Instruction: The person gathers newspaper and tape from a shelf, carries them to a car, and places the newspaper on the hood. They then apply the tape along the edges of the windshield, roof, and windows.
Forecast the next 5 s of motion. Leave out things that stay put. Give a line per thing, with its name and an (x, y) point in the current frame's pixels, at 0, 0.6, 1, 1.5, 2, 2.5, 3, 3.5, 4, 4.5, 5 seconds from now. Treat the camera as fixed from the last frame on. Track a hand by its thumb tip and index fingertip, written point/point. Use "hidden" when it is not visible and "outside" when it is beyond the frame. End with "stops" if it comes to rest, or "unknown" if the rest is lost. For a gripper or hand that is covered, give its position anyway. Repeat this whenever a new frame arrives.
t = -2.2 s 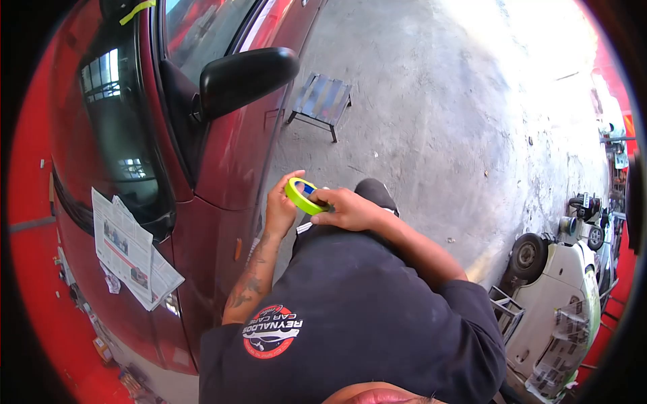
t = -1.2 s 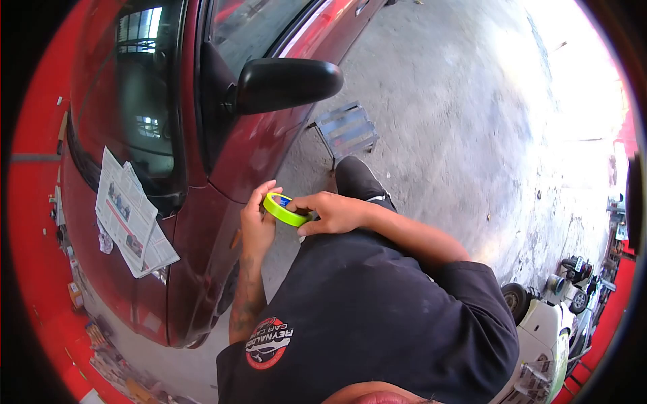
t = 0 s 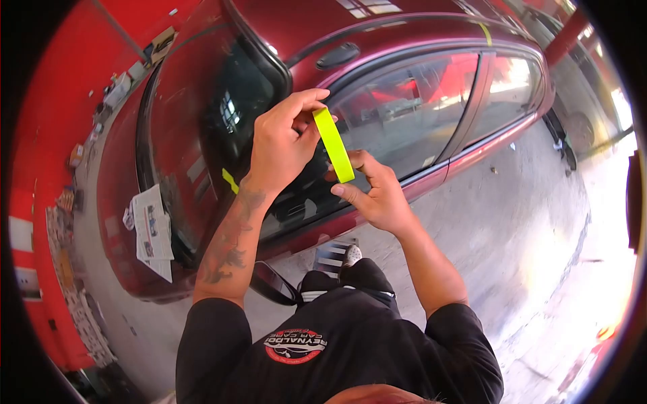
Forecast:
roll of yellow-green masking tape: (334, 145) (259, 111) (252, 82) (252, 69) (265, 69) (252, 62) (242, 44) (238, 37) (250, 74) (244, 84) (239, 81)
left hand: (321, 122)/(324, 96) (246, 101)/(248, 79) (240, 101)/(227, 84) (230, 78)/(227, 74) (244, 74)/(242, 70) (234, 69)/(227, 63) (219, 61)/(216, 49) (225, 29)/(223, 30) outside/(209, 4) outside outside
right hand: (332, 191)/(335, 170) (270, 155)/(266, 127) (256, 123)/(244, 94) (258, 105)/(242, 88) (264, 101)/(258, 86) (258, 90)/(249, 78) (252, 68)/(240, 61) (233, 70)/(235, 39) (238, 92)/(238, 79) (233, 80)/(232, 97) (226, 89)/(220, 79)

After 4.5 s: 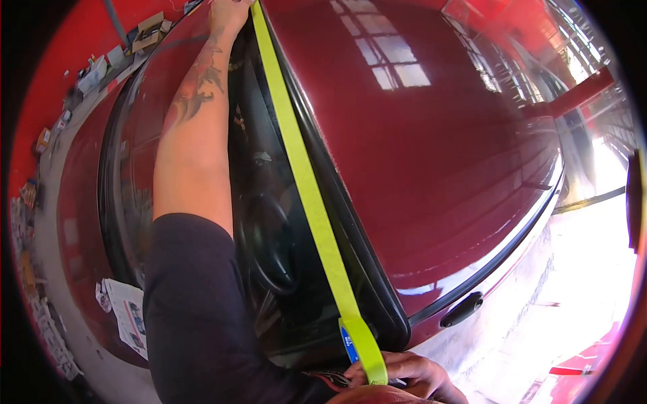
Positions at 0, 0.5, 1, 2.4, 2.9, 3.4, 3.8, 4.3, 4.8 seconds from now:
roll of yellow-green masking tape: (363, 350) (362, 357) (366, 356) (368, 356) (383, 377) (387, 378) (385, 376) (398, 374) (401, 370)
left hand: outside outside outside outside (254, 1)/outside (258, 1)/outside (257, 5)/outside (256, 13)/outside (250, 42)/(264, 19)
right hand: outside/(353, 377) outside/(359, 391) outside/(366, 384) outside/(367, 372) outside/(392, 370) (401, 396)/(397, 367) (401, 390)/(393, 364) (409, 391)/(402, 365) (408, 388)/(403, 362)

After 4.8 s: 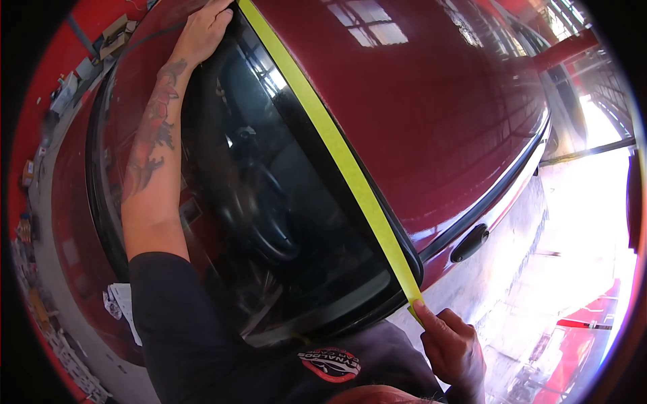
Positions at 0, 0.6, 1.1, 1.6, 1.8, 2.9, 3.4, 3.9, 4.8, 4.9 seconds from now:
left hand: (223, 13)/outside (230, 34)/(243, 2) (232, 33)/(250, 2) (241, 47)/(259, 14) (248, 59)/(266, 22) (267, 115)/(304, 85) (270, 117)/(306, 87) (290, 145)/(325, 112) (312, 185)/(346, 146) (320, 196)/(354, 159)
right hand: (427, 334)/(418, 305) (425, 332)/(414, 302) (418, 331)/(410, 304) (424, 329)/(414, 295) (426, 329)/(414, 295) (429, 321)/(421, 293) (430, 321)/(422, 292) (433, 319)/(425, 288) (440, 319)/(429, 285) (439, 319)/(429, 284)

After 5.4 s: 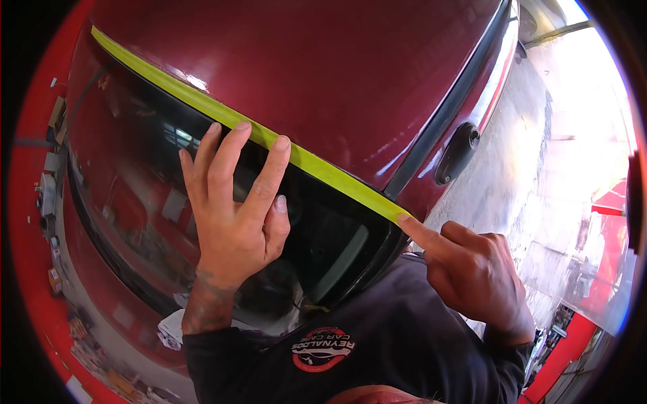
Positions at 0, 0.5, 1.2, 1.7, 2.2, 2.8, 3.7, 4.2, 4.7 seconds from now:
roll of yellow-green masking tape: hidden hidden (431, 235) (434, 232) (430, 232) (431, 244) (433, 260) (430, 248) (414, 251)
left hand: (271, 197)/(288, 146) (296, 215)/(321, 170) (322, 230)/(354, 188) (327, 230)/(366, 186) (328, 234)/(373, 185) (339, 245)/(387, 203) (336, 254)/(379, 215) (335, 255)/(377, 220) (340, 256)/(375, 214)
right hand: (441, 260)/(415, 220) (443, 256)/(414, 216) (431, 264)/(412, 225) (431, 255)/(419, 219) (422, 254)/(417, 220) (421, 253)/(421, 221) (415, 242)/(393, 234) (393, 243)/(390, 234) (387, 229)/(381, 211)

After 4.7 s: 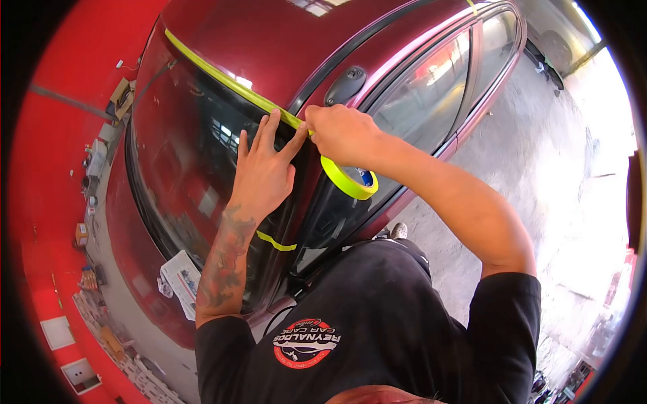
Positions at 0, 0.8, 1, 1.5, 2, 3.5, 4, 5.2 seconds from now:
roll of yellow-green masking tape: (350, 175) (391, 196) (383, 164) (350, 135) (342, 144) (384, 188) (420, 191) (424, 167)
left hand: (285, 163)/(305, 125) (307, 161)/(291, 124) (274, 119)/(245, 94) (212, 57)/(191, 56) (180, 28)/(168, 33) (323, 148)/(294, 109) (396, 178)/(378, 130) (405, 177)/(405, 172)
right hand: (316, 140)/(315, 130) (370, 159)/(370, 149) (371, 120)/(373, 111) (341, 90)/(344, 83) (355, 104)/(353, 97) (378, 149)/(372, 127) (409, 174)/(405, 139) (418, 185)/(412, 140)

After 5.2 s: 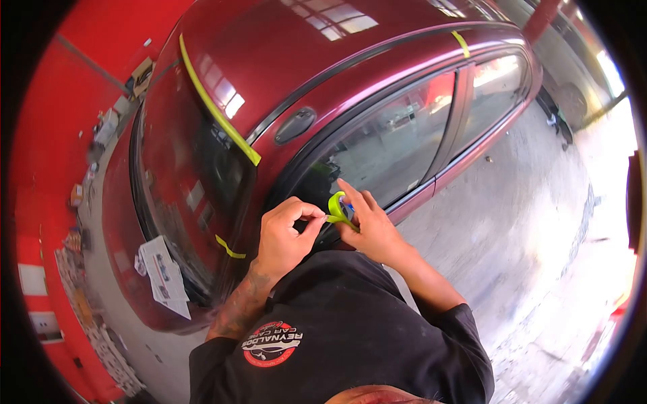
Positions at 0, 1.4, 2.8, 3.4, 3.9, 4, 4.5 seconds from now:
roll of yellow-green masking tape: (344, 211) (414, 93) (404, 21) (397, 24) (397, 27) (394, 28) (402, 26)
left hand: (320, 217)/(317, 213) (211, 156)/(207, 156) (246, 149)/(235, 152) (272, 178)/(250, 150) (294, 162)/(279, 125) (298, 159)/(284, 120) (302, 151)/(292, 114)
right hand: (339, 226)/(340, 184) (423, 110)/(421, 93) (393, 25)/(397, 17) (389, 28)/(393, 18) (387, 30)/(391, 21) (386, 31)/(391, 21) (391, 30)/(398, 23)

